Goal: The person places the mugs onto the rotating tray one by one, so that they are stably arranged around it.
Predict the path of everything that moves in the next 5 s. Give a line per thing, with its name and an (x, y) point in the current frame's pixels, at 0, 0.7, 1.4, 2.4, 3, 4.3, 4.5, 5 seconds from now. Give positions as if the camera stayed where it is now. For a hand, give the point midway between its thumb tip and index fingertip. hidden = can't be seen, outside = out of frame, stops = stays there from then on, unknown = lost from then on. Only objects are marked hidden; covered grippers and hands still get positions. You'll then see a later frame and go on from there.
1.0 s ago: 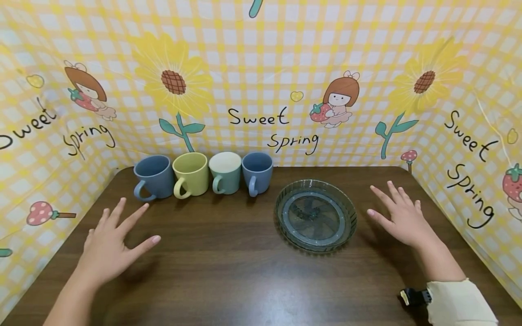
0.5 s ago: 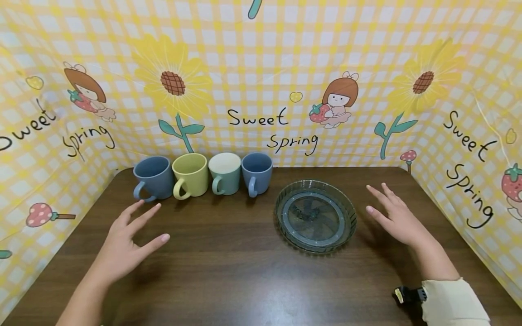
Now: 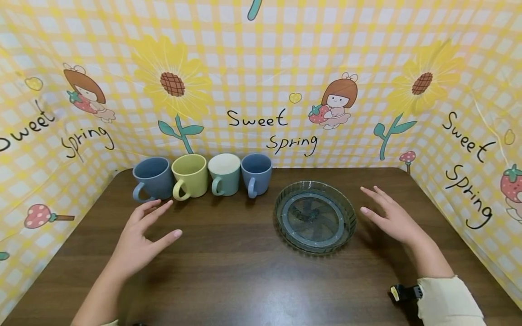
left hand: (170, 216) (194, 214) (216, 210) (234, 197) (241, 193) (246, 192) stops
right hand: (351, 198) (347, 202) (343, 201) (340, 203) stops

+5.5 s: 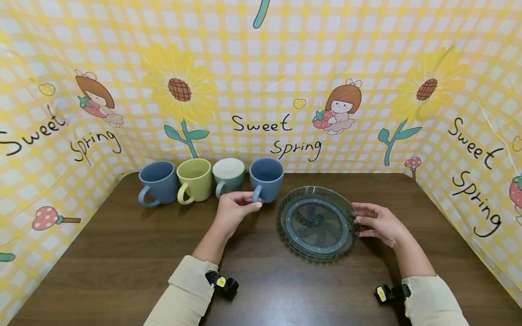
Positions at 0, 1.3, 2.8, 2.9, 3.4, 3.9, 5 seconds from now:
blue mug: (266, 180) (286, 178) (310, 186) (311, 185) (314, 188) (311, 190) (317, 190)
left hand: (252, 198) (263, 193) (281, 191) (283, 191) (285, 194) (281, 192) (271, 192)

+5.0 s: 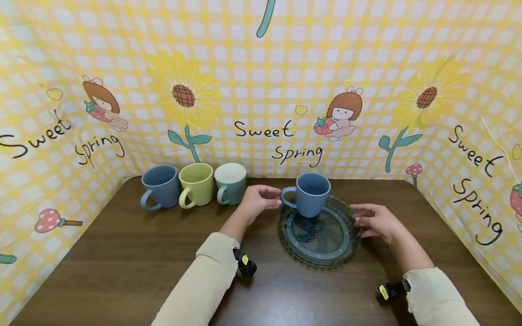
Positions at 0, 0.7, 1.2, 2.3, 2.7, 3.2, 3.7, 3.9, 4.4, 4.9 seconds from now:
left hand: (272, 197) (268, 200) (263, 204) (247, 213) (237, 213) (226, 209) (214, 205) (212, 203) (210, 201) (213, 197)
right hand: (343, 212) (344, 217) (346, 219) (347, 223) (347, 224) (348, 226) stops

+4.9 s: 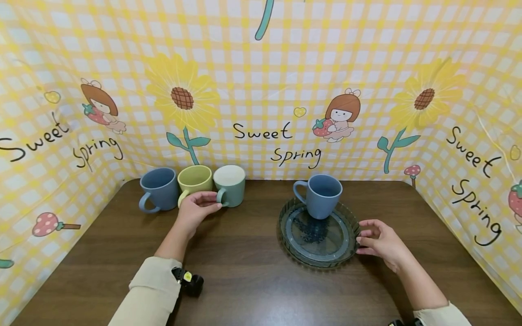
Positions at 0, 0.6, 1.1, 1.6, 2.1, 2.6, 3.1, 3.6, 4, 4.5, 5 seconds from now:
teal mug with white interior: (229, 186) (230, 186) (230, 186) (230, 186) (231, 186) (235, 187) (242, 185) (245, 186) (249, 186) (259, 188) (269, 188)
left hand: (212, 199) (216, 198) (215, 198) (215, 198) (218, 199) (218, 199) (224, 198) (227, 199) (230, 200) (238, 202) (247, 201)

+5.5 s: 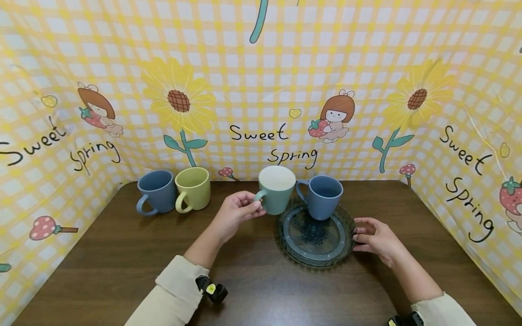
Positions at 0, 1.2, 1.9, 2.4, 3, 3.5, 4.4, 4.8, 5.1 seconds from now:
teal mug with white interior: (277, 190) (295, 200) stops
left hand: (252, 202) (270, 208) (272, 216) (271, 214) (264, 216) (254, 216) (241, 220) (228, 221) (220, 221)
right hand: (343, 228) (343, 229) (343, 231) (343, 233) (346, 229) (344, 223) (342, 214) stops

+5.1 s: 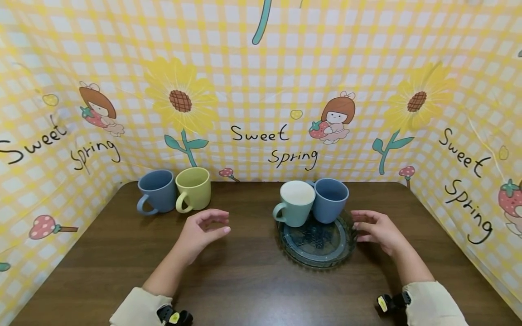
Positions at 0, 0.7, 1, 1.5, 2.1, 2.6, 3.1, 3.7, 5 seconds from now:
left hand: (221, 221) (205, 220) (199, 219) (189, 218) (178, 215) (175, 212) (173, 210) (173, 207) (180, 207)
right hand: (343, 217) (342, 220) (342, 221) (343, 222) (343, 223) (345, 225) (345, 227) (345, 228) (344, 234)

